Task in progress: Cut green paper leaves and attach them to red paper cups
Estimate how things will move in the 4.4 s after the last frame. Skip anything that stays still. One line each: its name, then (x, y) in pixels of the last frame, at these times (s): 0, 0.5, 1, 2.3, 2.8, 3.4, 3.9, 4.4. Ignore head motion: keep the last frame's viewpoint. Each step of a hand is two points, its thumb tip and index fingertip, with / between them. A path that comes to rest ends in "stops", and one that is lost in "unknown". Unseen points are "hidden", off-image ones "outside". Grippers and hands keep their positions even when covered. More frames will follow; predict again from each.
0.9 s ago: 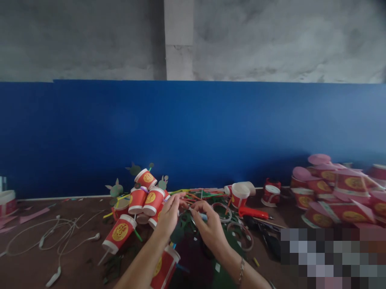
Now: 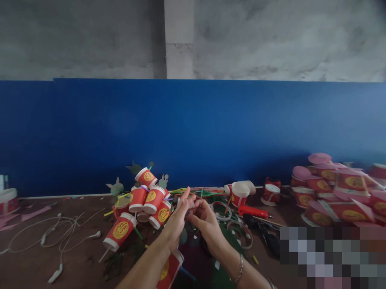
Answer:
left hand: (187, 198)/(190, 191) (188, 203)/(188, 209) (189, 207)/(188, 214) (187, 210)/(188, 216) (188, 210)/(189, 217) (190, 207)/(190, 214) (188, 206)/(188, 210) (188, 205)/(188, 208)
right hand: (188, 213)/(195, 209) (194, 206)/(195, 211) (195, 212)/(193, 216) (197, 215)/(194, 218) (196, 214)/(195, 218) (192, 214)/(194, 220) (191, 213)/(191, 216) (192, 209)/(193, 218)

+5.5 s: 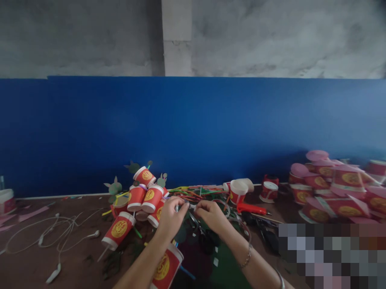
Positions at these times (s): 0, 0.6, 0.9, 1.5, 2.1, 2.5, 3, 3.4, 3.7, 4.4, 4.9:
red paper cup with green cutout and blue and yellow straws: (166, 267) (166, 267) (166, 267) (166, 267) (166, 267) (166, 267) (166, 267) (163, 268) (165, 269) (184, 262) (187, 263)
left hand: (187, 203)/(186, 210) (183, 203)/(181, 209) (181, 203)/(179, 208) (181, 204)/(181, 209) (182, 209)/(181, 214) (184, 216)/(185, 218) (177, 225)/(184, 214) (174, 229)/(183, 209) (178, 233)/(186, 214) (185, 220)/(187, 205) (185, 220)/(187, 205)
right hand: (197, 211)/(196, 217) (208, 216)/(203, 212) (195, 215)/(193, 210) (192, 216)/(190, 214) (210, 218)/(206, 211) (190, 216)/(182, 215) (198, 213)/(192, 214) (197, 219)/(192, 217) (199, 218)/(194, 216) (197, 213)/(192, 210) (196, 212)/(192, 210)

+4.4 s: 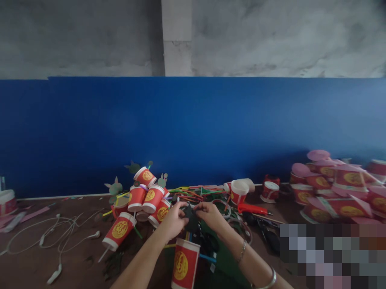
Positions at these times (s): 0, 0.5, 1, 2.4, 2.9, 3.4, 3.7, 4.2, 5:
red paper cup with green cutout and blue and yellow straws: (185, 263) (188, 264) (189, 265) (185, 243) (189, 226) (186, 227) (185, 226) (190, 228) (192, 215)
left hand: (186, 220)/(188, 205) (186, 221)/(188, 206) (189, 221)/(190, 208) (181, 199)/(181, 204) unknown
right hand: (198, 213)/(193, 210) (197, 212)/(193, 210) (196, 217)/(194, 207) (193, 206)/(198, 216) (194, 212)/(195, 208) (193, 204)/(193, 206) (193, 205)/(189, 206) (194, 204)/(196, 211) (199, 201)/(196, 196)

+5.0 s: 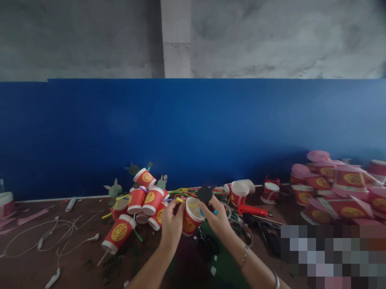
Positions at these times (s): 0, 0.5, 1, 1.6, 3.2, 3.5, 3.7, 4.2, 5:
red paper cup with green cutout and blue and yellow straws: (192, 218) (193, 224) (192, 236) (190, 223) (191, 221) (194, 225) (205, 223) (201, 234) (200, 235)
left hand: (186, 202)/(187, 200) (187, 203)/(187, 204) (190, 204)/(195, 204) (183, 197)/(183, 198) unknown
right hand: (199, 203)/(196, 198) (198, 205)/(194, 206) (192, 211)/(192, 217) (198, 208)/(197, 199) (199, 207)/(192, 208) (198, 208)/(191, 206) (211, 207)/(204, 206) (211, 222)/(208, 215) (209, 218)/(204, 216)

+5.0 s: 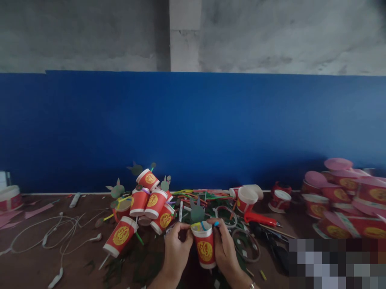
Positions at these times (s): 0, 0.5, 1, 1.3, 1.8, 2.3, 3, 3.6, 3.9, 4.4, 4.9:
red paper cup with green cutout and blue and yellow straws: (204, 245) (206, 242) (207, 244) (206, 245) (206, 248) (200, 246) (197, 262) (202, 236) (200, 239) stops
left hand: (192, 230)/(192, 230) (193, 231)/(194, 223) (193, 227)/(192, 229) (193, 228)/(192, 232) (193, 230)/(192, 238) (187, 222)/(189, 214) (191, 224)/(193, 224) (207, 244)/(190, 212) (205, 251)/(188, 213) (204, 254)/(201, 219) (208, 254)/(191, 216)
right hand: (214, 228)/(209, 225) (217, 226)/(211, 224) (215, 226)/(210, 223) (213, 226)/(209, 224) (213, 228)/(208, 228) (211, 233)/(206, 224) (205, 231)/(202, 228) (215, 224)/(214, 225) (213, 227)/(213, 227) (212, 226)/(209, 221) (210, 229)/(208, 224)

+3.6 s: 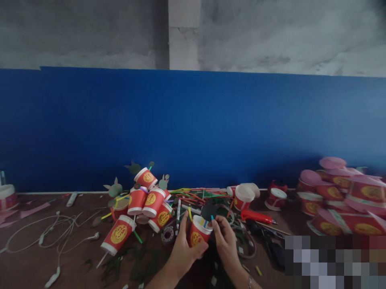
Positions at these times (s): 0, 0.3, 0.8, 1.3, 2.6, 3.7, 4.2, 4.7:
red paper cup with green cutout and blue and yellow straws: (199, 234) (197, 237) (200, 238) (199, 238) (202, 243) stops
left hand: (205, 242)/(187, 210) (202, 248)/(186, 212) (202, 252)/(199, 218) (205, 251)/(189, 214) (212, 264)/(195, 214) (206, 259)/(198, 219) (204, 257)/(197, 219) (203, 256)/(198, 219)
right hand: (212, 222)/(212, 223) (210, 225)/(210, 225) (209, 224)/(206, 219) (207, 227)/(205, 222) (209, 230)/(203, 226) (198, 240)/(199, 225) (198, 232)/(201, 227) (199, 230)/(201, 228)

